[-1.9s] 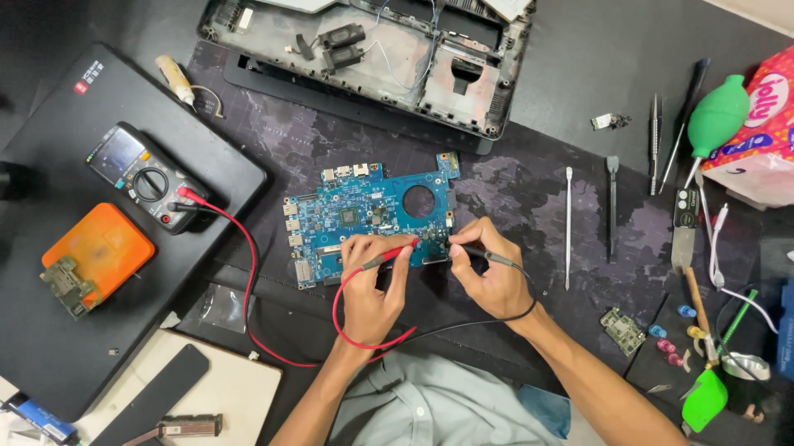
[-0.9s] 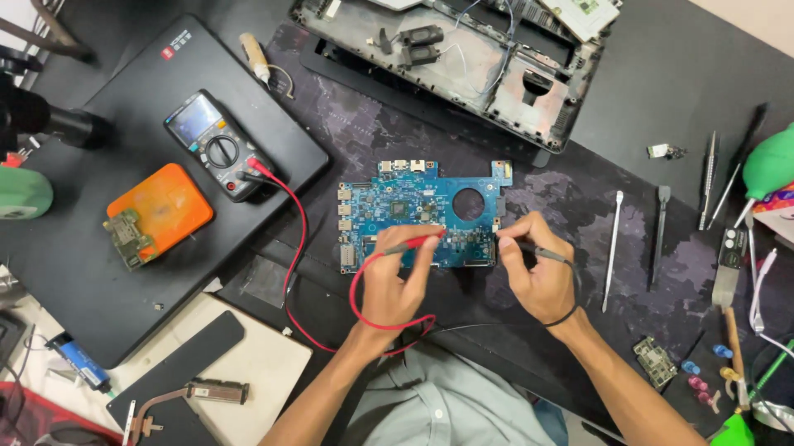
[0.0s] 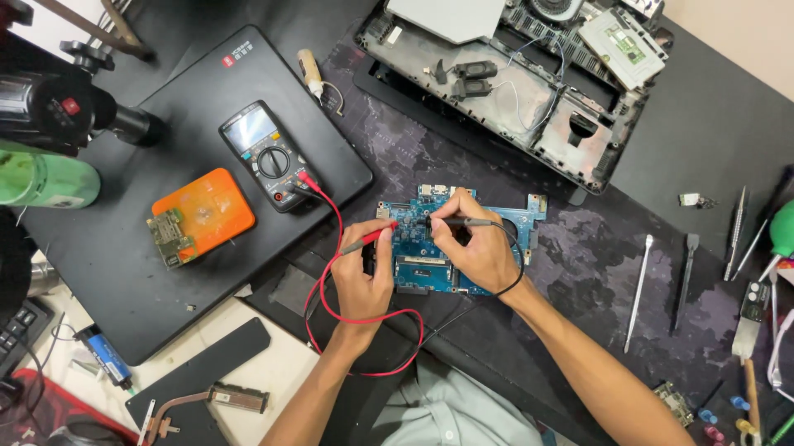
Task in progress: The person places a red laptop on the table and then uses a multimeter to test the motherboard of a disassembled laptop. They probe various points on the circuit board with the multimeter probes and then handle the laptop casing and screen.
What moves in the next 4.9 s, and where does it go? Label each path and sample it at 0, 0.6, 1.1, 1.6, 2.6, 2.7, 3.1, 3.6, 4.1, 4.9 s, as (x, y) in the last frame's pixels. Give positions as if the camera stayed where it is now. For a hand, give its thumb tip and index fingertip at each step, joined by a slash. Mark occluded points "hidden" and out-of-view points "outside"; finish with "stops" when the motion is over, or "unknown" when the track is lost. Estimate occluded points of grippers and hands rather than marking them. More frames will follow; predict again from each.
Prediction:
red multimeter probe: (370, 237) (373, 239) (374, 240) (351, 240) (358, 244) stops
black multimeter probe: (462, 221) (461, 222) (459, 222) (473, 214) (480, 215) (480, 216) (476, 217) (428, 245) stops
left hand: (385, 232)/(388, 225) (389, 234)/(392, 225) (390, 233)/(391, 226) (366, 230)/(367, 221) (373, 233)/(371, 224) stops
right hand: (434, 225)/(442, 221) (432, 226)/(439, 222) (430, 226)/(439, 221) (443, 214)/(450, 214) (451, 207)/(461, 208) (450, 208)/(460, 208) (447, 210)/(457, 209) (423, 247)/(422, 230) (421, 243)/(420, 229) (420, 237)/(427, 226)

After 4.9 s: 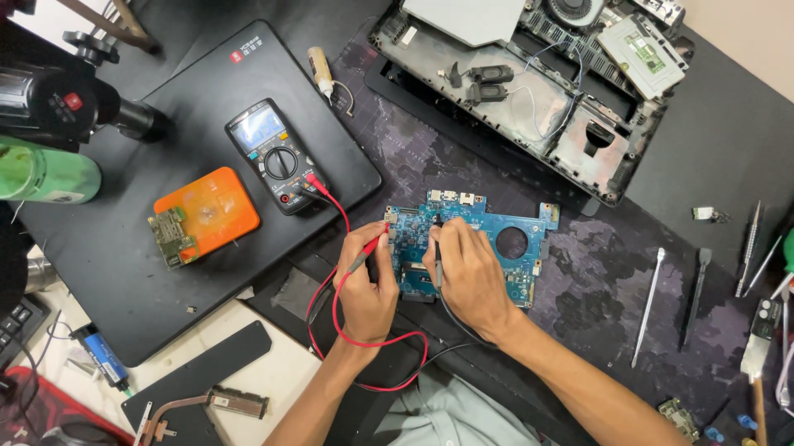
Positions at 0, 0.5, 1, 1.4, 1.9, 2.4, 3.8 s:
black multimeter probe: (438, 248) (494, 227) (492, 229) (493, 225) (472, 232) (538, 193) (569, 264)
right hand: (430, 244)/(437, 233) (467, 216)/(475, 216) (465, 217)/(473, 216) (464, 215)/(473, 215) (445, 226)/(453, 222) (509, 181)/(510, 175) (535, 267)/(534, 262)

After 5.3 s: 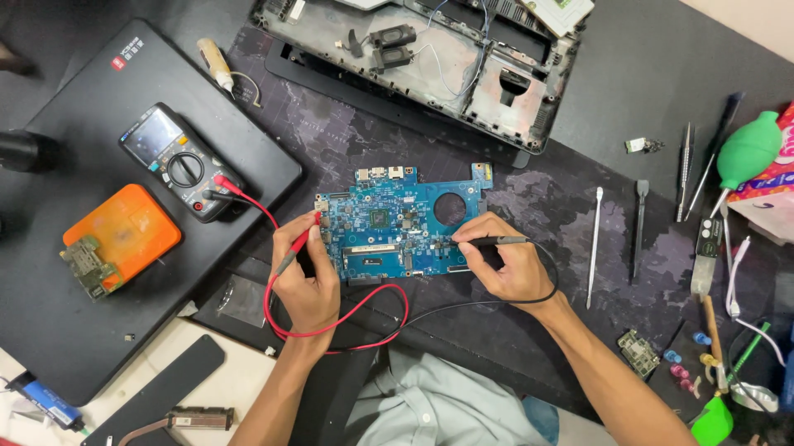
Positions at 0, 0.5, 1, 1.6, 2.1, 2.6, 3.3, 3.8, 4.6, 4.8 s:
black multimeter probe: (489, 240) (489, 240) (494, 236) (527, 237) (524, 241) (525, 243) (523, 242) (511, 250) (471, 204) (461, 168)
right hand: (464, 248)/(463, 242) (465, 248)/(464, 241) (467, 246)/(465, 240) (497, 241)/(499, 234) (493, 244)/(497, 238) (494, 247)/(498, 243) (494, 245)/(498, 241) (471, 248)/(501, 249) (451, 200)/(455, 175) (429, 178)/(422, 172)

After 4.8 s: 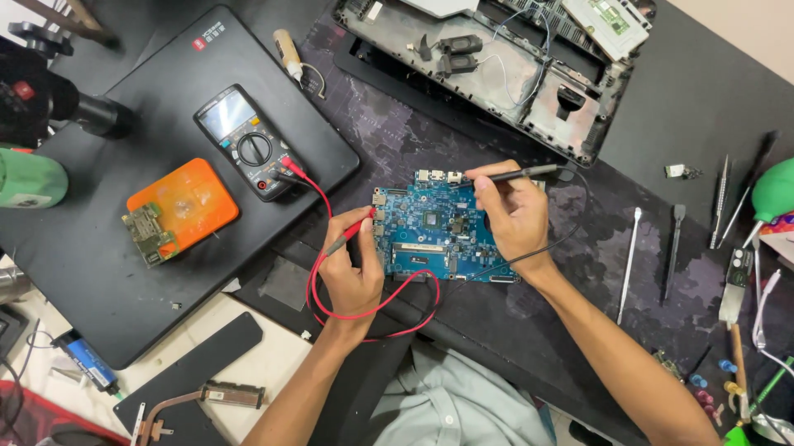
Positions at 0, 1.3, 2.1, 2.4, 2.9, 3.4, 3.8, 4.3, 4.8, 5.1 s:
red multimeter probe: (351, 230) (359, 229) (359, 228) (358, 229) (360, 227) (358, 229) (358, 230) (348, 230) (332, 235) (305, 232)
black multimeter probe: (511, 175) (470, 215) (474, 213) (469, 216) (477, 209) (477, 207) (478, 209) (491, 178) (448, 160) (523, 177)
left hand: (364, 222)/(365, 213) (371, 218)/(371, 209) (371, 219)/(371, 207) (371, 218)/(373, 208) (372, 217)/(372, 208) (370, 218)/(372, 208) (371, 219)/(371, 210) (363, 220)/(365, 209) (350, 222)/(351, 211) (319, 219)/(323, 209)
right hand: (479, 182)/(472, 176) (444, 204)/(446, 192) (445, 202)/(450, 192) (444, 207)/(446, 195) (449, 202)/(454, 193) (449, 200)/(454, 192) (450, 201)/(455, 195) (468, 175)/(455, 164) (432, 187)/(444, 168) (484, 221)/(531, 206)

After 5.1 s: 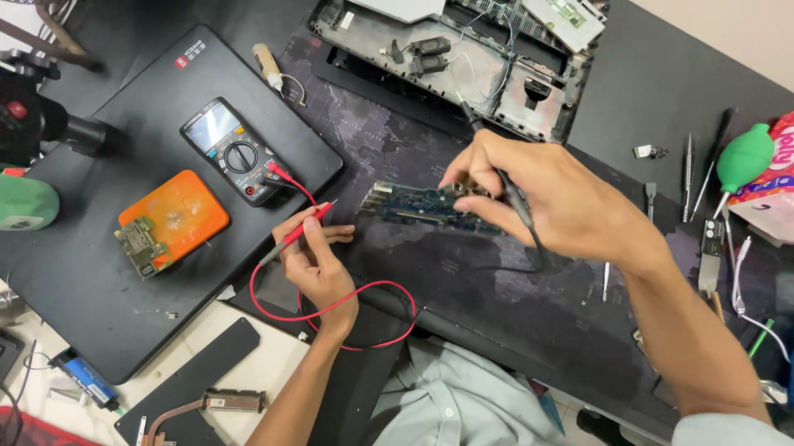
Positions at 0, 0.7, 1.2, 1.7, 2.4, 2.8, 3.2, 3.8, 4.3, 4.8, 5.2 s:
red multimeter probe: (295, 234) (303, 235) (372, 276) (350, 273) (345, 228) (353, 196) stops
black multimeter probe: (494, 161) (695, 224) (644, 172) (544, 140) (526, 173) (517, 163) (499, 167) (523, 154) (551, 170) (562, 170) (570, 184)
blue laptop motherboard: (437, 208) (508, 226) (487, 135) (460, 211) (449, 207) stops
left hand: (308, 220)/(312, 211) (316, 223)/(320, 214) (388, 253)/(384, 243) (370, 255)/(366, 243) (362, 218)/(358, 208) (369, 185)/(366, 177) stops
right hand: (461, 207)/(503, 188) (617, 274)/(681, 272) (587, 173)/(635, 185) (508, 166)/(535, 162) (518, 175)/(516, 146) (484, 170)/(477, 166) (467, 173)/(466, 167) (493, 156)/(493, 152) (525, 166)/(528, 163) (540, 164)/(543, 165) (543, 178)/(547, 180)

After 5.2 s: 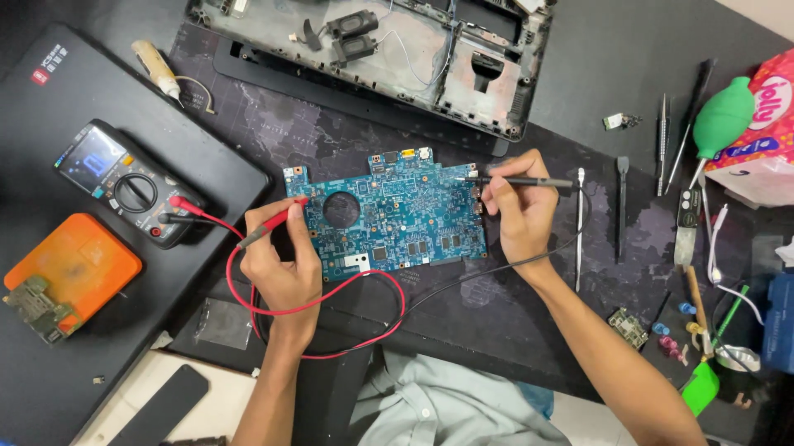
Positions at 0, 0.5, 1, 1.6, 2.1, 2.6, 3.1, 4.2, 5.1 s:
red multimeter probe: (275, 221) (275, 221) (276, 220) (276, 219) (276, 218) (275, 219) (275, 218) (269, 215) (261, 227)
black multimeter probe: (527, 181) (524, 194) (511, 196) (506, 205) (506, 205) (506, 204) (504, 204) (533, 198) hidden
left hand: (295, 207)/(293, 202) (295, 206)/(293, 203) (296, 207)/(295, 202) (296, 206)/(294, 201) (296, 206)/(294, 201) (295, 205)/(295, 201) (296, 204)/(296, 199) (288, 203)/(289, 199) (273, 214)/(273, 193)
right hand: (497, 176)/(502, 176) (495, 189)/(503, 184) (481, 192)/(487, 186) (478, 195)/(485, 189) (477, 196)/(484, 189) (477, 195)/(485, 187) (476, 195)/(484, 189) (504, 187)/(509, 184) (431, 242)/(445, 229)

